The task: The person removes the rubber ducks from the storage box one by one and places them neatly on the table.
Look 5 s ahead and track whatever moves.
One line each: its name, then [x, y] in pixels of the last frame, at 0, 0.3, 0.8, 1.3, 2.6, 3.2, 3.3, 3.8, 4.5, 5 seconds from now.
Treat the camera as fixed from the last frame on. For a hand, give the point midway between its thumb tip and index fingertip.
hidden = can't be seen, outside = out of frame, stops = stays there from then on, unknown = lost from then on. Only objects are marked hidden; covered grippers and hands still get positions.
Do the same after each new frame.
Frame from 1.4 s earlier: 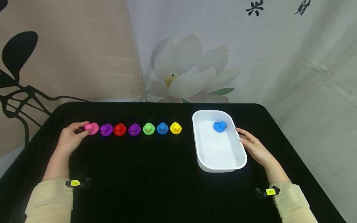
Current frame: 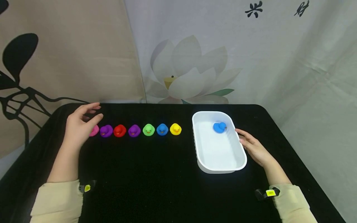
left hand: [98, 109] [114, 109] [148, 121] [185, 131] [220, 124] [220, 123] [221, 123] [220, 125] [222, 131] [224, 127]

